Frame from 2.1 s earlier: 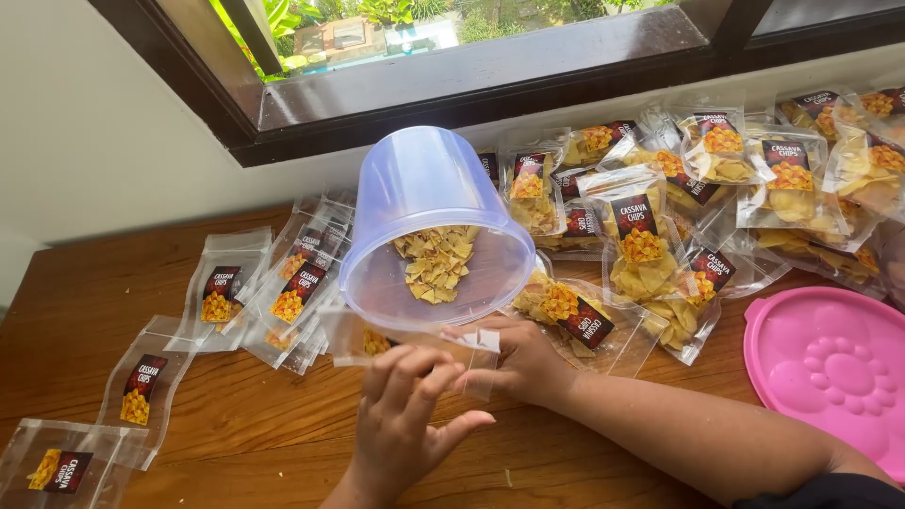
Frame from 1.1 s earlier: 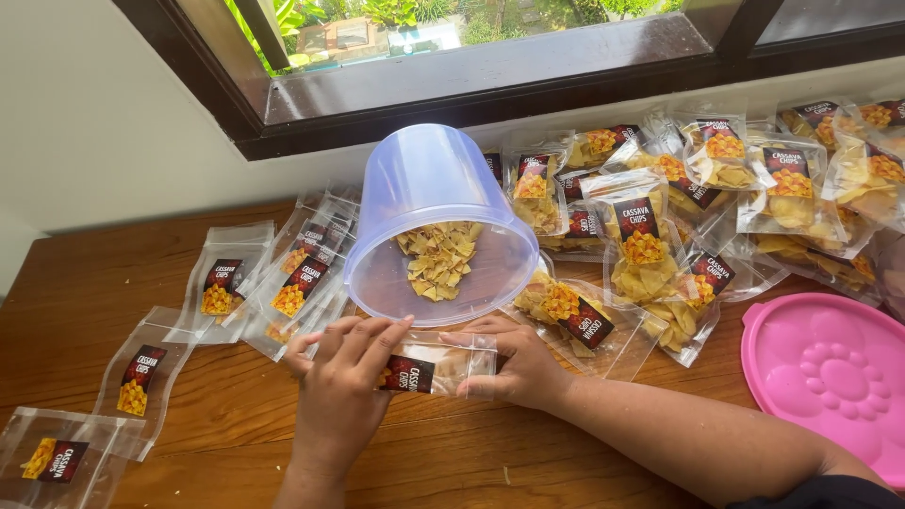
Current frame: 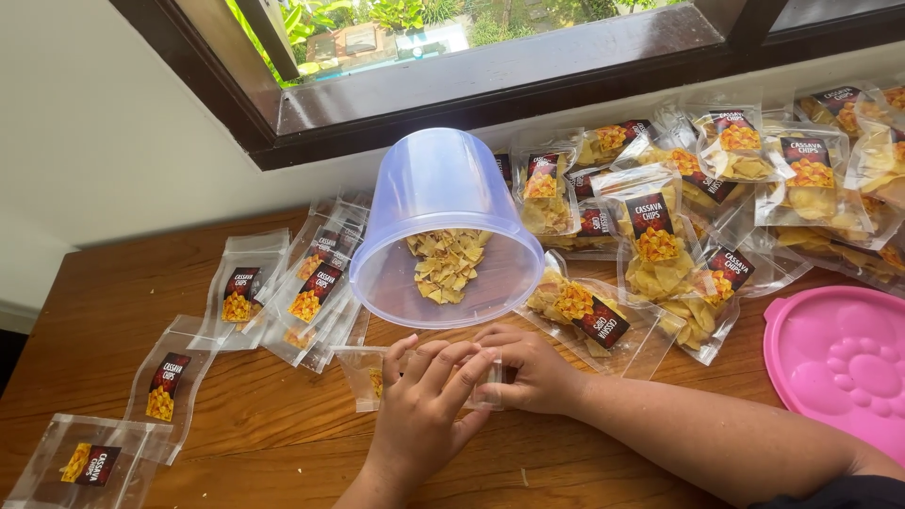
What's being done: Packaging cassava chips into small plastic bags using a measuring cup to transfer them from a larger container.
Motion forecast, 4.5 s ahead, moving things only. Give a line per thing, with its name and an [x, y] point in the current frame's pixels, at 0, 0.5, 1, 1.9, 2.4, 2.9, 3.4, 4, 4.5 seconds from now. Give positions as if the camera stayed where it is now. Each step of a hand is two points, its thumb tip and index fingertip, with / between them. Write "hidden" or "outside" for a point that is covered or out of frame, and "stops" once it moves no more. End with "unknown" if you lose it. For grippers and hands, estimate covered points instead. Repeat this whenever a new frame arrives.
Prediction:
clear labelled zip bag: [419, 378] [414, 386] [379, 368] [408, 371] [406, 375] [380, 386] [370, 397] stops
translucent blue plastic tub: [444, 229] [444, 229] [444, 229] [463, 227] [454, 229] [442, 230] [444, 219] [468, 212] [479, 201]
left hand: [489, 392]/[490, 354] [506, 408]/[481, 336] [443, 362]/[389, 323] [465, 368]/[420, 321] [466, 376]/[422, 326] [457, 373]/[415, 325] [449, 380]/[409, 329] stops
right hand: [472, 393]/[466, 374] [470, 395]/[451, 367] [481, 350]/[474, 347] [479, 348]/[468, 344] [477, 350]/[466, 347] [458, 365]/[455, 338] [463, 330]/[438, 310] [456, 264]/[424, 227] [454, 240]/[448, 217]

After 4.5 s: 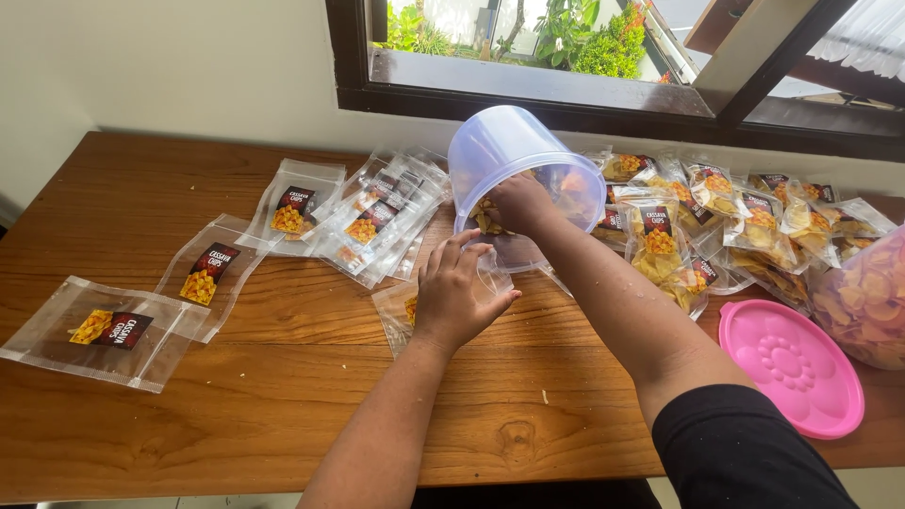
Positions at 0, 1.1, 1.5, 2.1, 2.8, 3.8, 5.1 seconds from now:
clear labelled zip bag: [438, 297] [441, 299] [434, 289] [455, 285] [456, 287] [454, 298] [477, 272]
handful of cassava chips: hidden hidden [515, 207] [499, 248] [493, 258] [486, 266] [481, 281]
left hand: [514, 296]/[491, 253] [515, 290]/[487, 249] [505, 281]/[475, 236] [515, 280]/[477, 236] [518, 283]/[475, 239] [515, 288]/[479, 246] [525, 276]/[483, 227]
right hand: [492, 213]/[490, 194] [490, 178]/[504, 185] [499, 186]/[504, 183] [501, 242]/[499, 230] [490, 252]/[493, 237] [482, 261]/[485, 257] [535, 249]/[522, 239]

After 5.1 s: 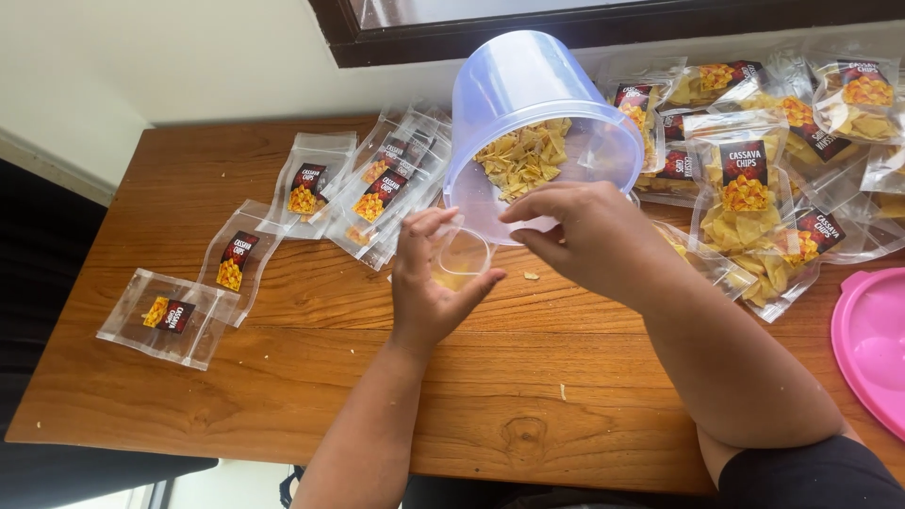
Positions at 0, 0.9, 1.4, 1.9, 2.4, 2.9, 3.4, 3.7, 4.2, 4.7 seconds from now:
clear labelled zip bag: [447, 269] [395, 259] [415, 263] [450, 270] [446, 274] [444, 287] stops
handful of cassava chips: [451, 279] [394, 267] [411, 267] [456, 280] hidden hidden hidden hidden hidden hidden
small chip fragment: [532, 276] [483, 283] hidden hidden hidden hidden hidden hidden hidden hidden
left hand: [507, 270]/[455, 212] [423, 237]/[364, 201] [455, 243]/[394, 196] [511, 280]/[466, 215] [518, 273]/[471, 210] [523, 284]/[485, 226] [522, 284]/[487, 229] [525, 286]/[490, 228] stops
right hand: [521, 235]/[508, 221] [488, 294]/[483, 277] [485, 293]/[487, 290] [496, 224]/[487, 225] [531, 198]/[515, 178] [537, 175]/[515, 141] [526, 170]/[519, 143] [518, 198]/[524, 143] [532, 184]/[522, 147] [542, 190]/[514, 150]

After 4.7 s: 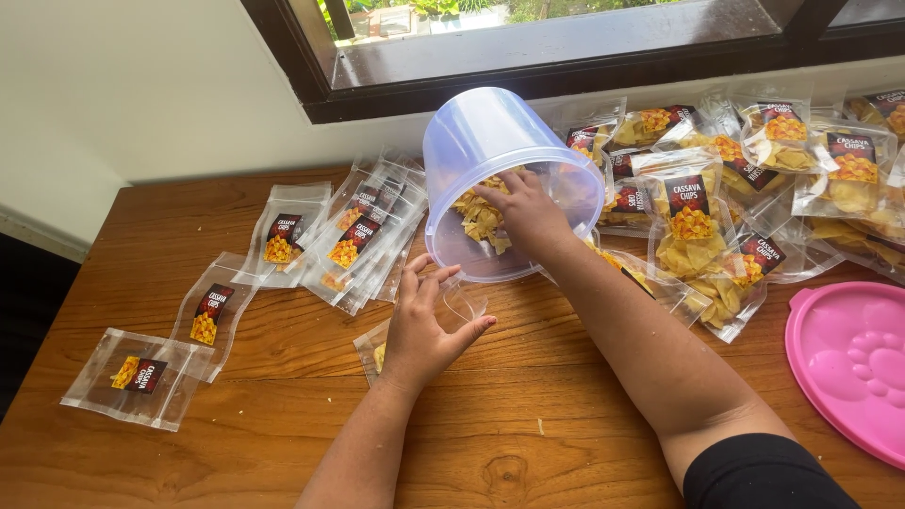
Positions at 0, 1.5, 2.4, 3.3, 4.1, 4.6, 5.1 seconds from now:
handful of cassava chips: hidden hidden [493, 216] [437, 308] hidden hidden hidden
right hand: [507, 226]/[478, 190] [491, 197]/[489, 184] [493, 226]/[490, 211] [517, 247]/[510, 232] [492, 209]/[470, 190] [483, 214]/[469, 197] [485, 202]/[478, 195]

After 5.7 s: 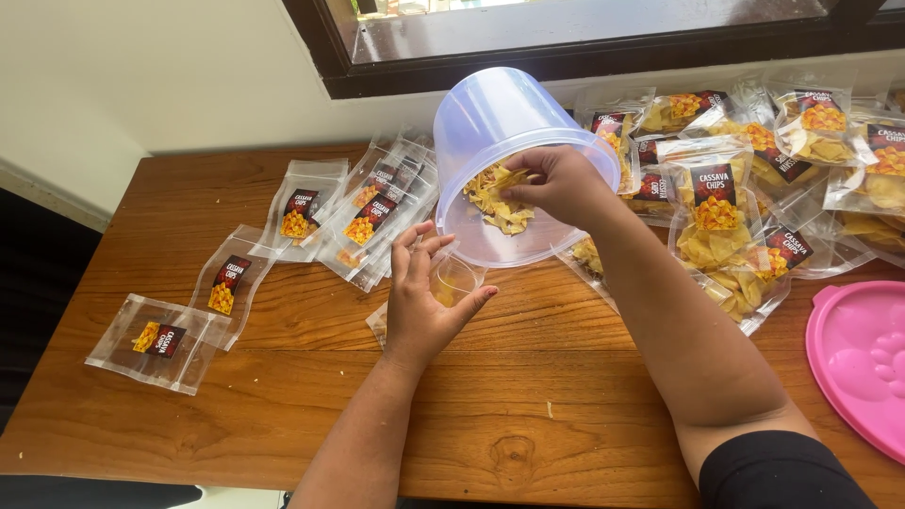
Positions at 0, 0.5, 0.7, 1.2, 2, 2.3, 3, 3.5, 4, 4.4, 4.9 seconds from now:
clear labelled zip bag: [431, 298] [430, 300] [431, 300] [433, 301] [434, 304] [434, 300] [421, 297] [375, 289] [375, 298] [374, 301] [416, 309]
handful of cassava chips: [515, 181] [486, 239] [469, 265] [477, 263] [470, 268] [456, 282] [435, 284] hidden hidden hidden hidden
left hand: [498, 292]/[453, 243] [502, 294]/[456, 244] [503, 293]/[457, 244] [504, 296]/[458, 243] [505, 298]/[461, 246] [501, 294]/[456, 243] [483, 285]/[435, 234] [395, 247]/[326, 216] [401, 241]/[350, 214] [387, 237]/[350, 217] [465, 298]/[438, 242]
right hand: [509, 202]/[508, 175] [493, 242]/[480, 234] [490, 260]/[476, 262] [501, 252]/[490, 263] [463, 295]/[460, 269] [468, 269]/[452, 271] [456, 252]/[448, 246] [434, 300]/[413, 262] [424, 291]/[415, 248] [440, 290]/[438, 287] [458, 281]/[445, 284]

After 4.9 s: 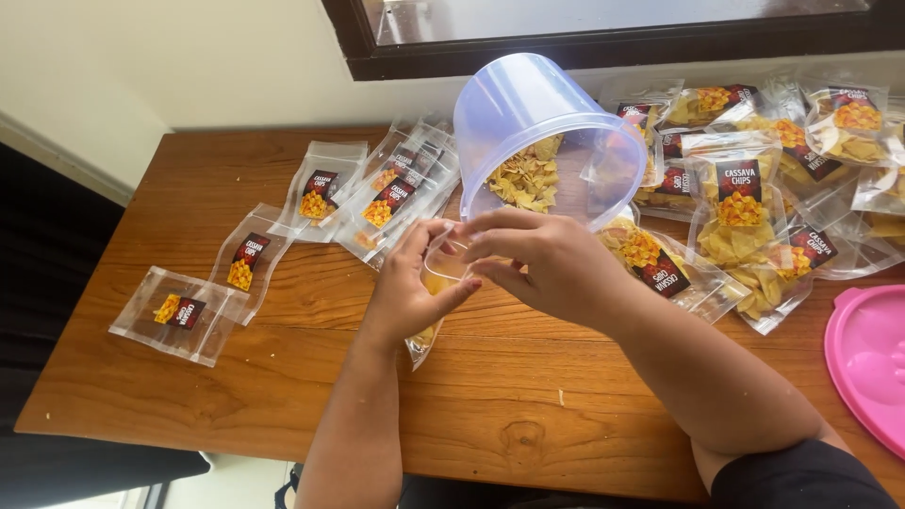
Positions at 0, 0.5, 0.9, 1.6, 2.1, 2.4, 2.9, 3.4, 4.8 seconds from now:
clear labelled zip bag: [434, 290] [451, 287] stops
left hand: [484, 281]/[458, 224] [505, 288]/[483, 235] stops
right hand: [479, 262]/[467, 265] [528, 215]/[522, 216] [525, 195]/[516, 153] [522, 174]/[521, 160] [508, 203]/[512, 154] [518, 187]/[515, 157] [523, 176]/[519, 161] stops

